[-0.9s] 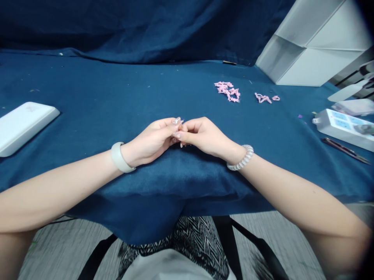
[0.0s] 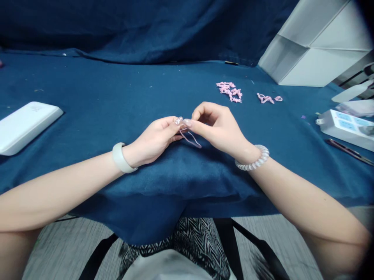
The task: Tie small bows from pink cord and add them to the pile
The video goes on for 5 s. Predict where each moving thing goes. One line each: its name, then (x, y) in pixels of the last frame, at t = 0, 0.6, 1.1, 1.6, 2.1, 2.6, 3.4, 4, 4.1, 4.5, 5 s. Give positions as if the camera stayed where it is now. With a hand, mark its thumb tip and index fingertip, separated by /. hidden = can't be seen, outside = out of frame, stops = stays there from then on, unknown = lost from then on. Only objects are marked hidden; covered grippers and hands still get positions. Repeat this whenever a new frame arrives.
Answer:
short pink cord: (189, 137) (187, 141) (186, 130) (195, 113) (202, 108) (204, 115) (204, 109) (204, 106) (201, 103) (196, 96) (196, 97)
left hand: (187, 118)/(185, 131) (188, 123)/(179, 134) (191, 126)/(195, 135) (190, 123)/(192, 133) (190, 129)/(191, 129) (192, 140)/(192, 141) (188, 126)/(183, 131) (183, 118)/(181, 128) (182, 117)/(178, 123) (169, 103)/(166, 107) (171, 108)/(168, 103)
right hand: (179, 127)/(189, 127) (178, 126)/(177, 127) (186, 115)/(191, 125) (208, 92)/(209, 108) (220, 82)/(218, 96) (223, 80)/(223, 95) (226, 77)/(224, 91) unknown

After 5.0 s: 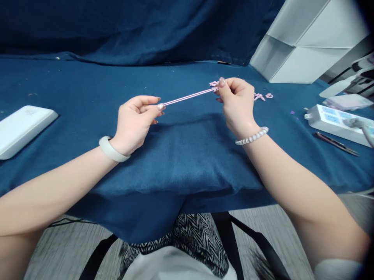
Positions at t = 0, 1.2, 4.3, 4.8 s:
short pink cord: (189, 96) (183, 129) (180, 134) (181, 131)
left hand: (164, 107)/(162, 102) (184, 121)/(184, 123) (180, 127)/(177, 133) (182, 126)/(180, 130)
right hand: (217, 76)/(216, 91) (179, 110)/(180, 117) unknown

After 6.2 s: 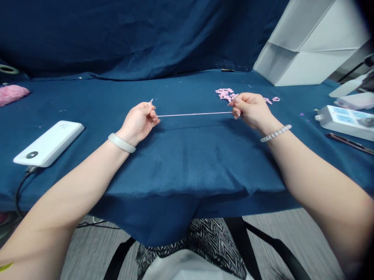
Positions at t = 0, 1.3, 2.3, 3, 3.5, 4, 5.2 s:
short pink cord: (195, 114) (193, 125) (193, 127) (193, 129) stops
left hand: (153, 107)/(153, 109) (194, 116)/(192, 121) (199, 120)/(193, 126) (198, 126)/(189, 132) (195, 128)/(192, 133) (196, 131)/(195, 138) (196, 132)/(195, 139)
right hand: (229, 96)/(233, 106) (198, 108)/(201, 98) (193, 116)/(193, 119) (195, 116)/(197, 123) (195, 121)/(195, 127) (193, 124)/(192, 128) (193, 125)/(195, 126)

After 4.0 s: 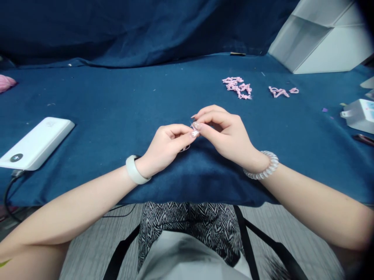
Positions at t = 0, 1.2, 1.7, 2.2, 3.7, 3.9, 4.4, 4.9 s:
short pink cord: (192, 134) (194, 135) (198, 136) (198, 136) (212, 112) (208, 111) (201, 111) (203, 111)
left hand: (199, 134)/(197, 142) (198, 135)/(197, 143) (201, 140)/(203, 145) (204, 142)/(199, 148) (192, 122)/(193, 133) (187, 117)/(186, 130) (178, 114)/(182, 117) (180, 110)/(178, 123)
right hand: (195, 125)/(193, 129) (195, 129)/(197, 129) (198, 134)/(193, 129) (198, 137)/(196, 134) (241, 69)/(246, 81) (238, 73)/(241, 87) (228, 82)/(231, 95) (232, 83)/(236, 89)

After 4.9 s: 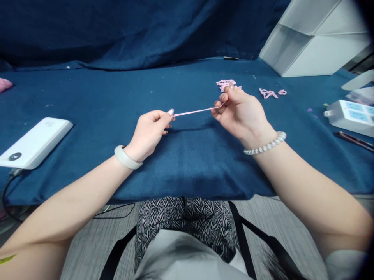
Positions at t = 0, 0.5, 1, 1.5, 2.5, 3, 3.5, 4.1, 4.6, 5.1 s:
short pink cord: (196, 111) (196, 111) (187, 108) (178, 124) (182, 137) (181, 136) (181, 140) (182, 134) (181, 136) (183, 133)
left hand: (175, 110)/(173, 122) (173, 109)/(175, 121) (164, 102)/(162, 107) (160, 102)/(158, 107) (183, 115)/(178, 122) (180, 113)/(175, 118) (187, 118)/(184, 126) (188, 121)/(186, 126) (190, 126)/(183, 130) (190, 124)/(192, 122)
right hand: (223, 85)/(226, 91) (223, 88)/(226, 91) (214, 97)/(217, 100) (196, 113)/(199, 116) (188, 116)/(190, 121) (187, 118)/(189, 124) (176, 131)/(180, 139) (178, 130)/(182, 136) (177, 134)/(182, 140) (180, 129)/(183, 135)

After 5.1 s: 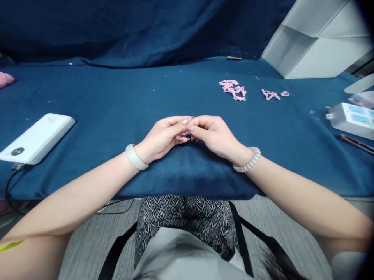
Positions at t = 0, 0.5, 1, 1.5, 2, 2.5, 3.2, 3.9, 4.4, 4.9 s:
short pink cord: (186, 132) (185, 134) (184, 128) (185, 137) (183, 136) (185, 136) (188, 136) (189, 134) (194, 133) (195, 134)
left hand: (193, 123)/(195, 121) (191, 123)/(187, 126) (173, 105)/(172, 111) (185, 114)/(182, 119) (186, 112)/(184, 118) (191, 114)/(190, 106) (194, 122)/(195, 105) (196, 122)/(195, 110) (199, 122)/(193, 117) (195, 133)/(202, 133)
right hand: (183, 127)/(186, 134) (180, 132)/(184, 138) (199, 108)/(204, 114) (190, 116)/(192, 121) (189, 117)/(189, 121) (187, 118)/(189, 122) (187, 124)/(183, 128) (186, 125)/(185, 135) (191, 116)/(192, 127) (195, 117)/(200, 119)

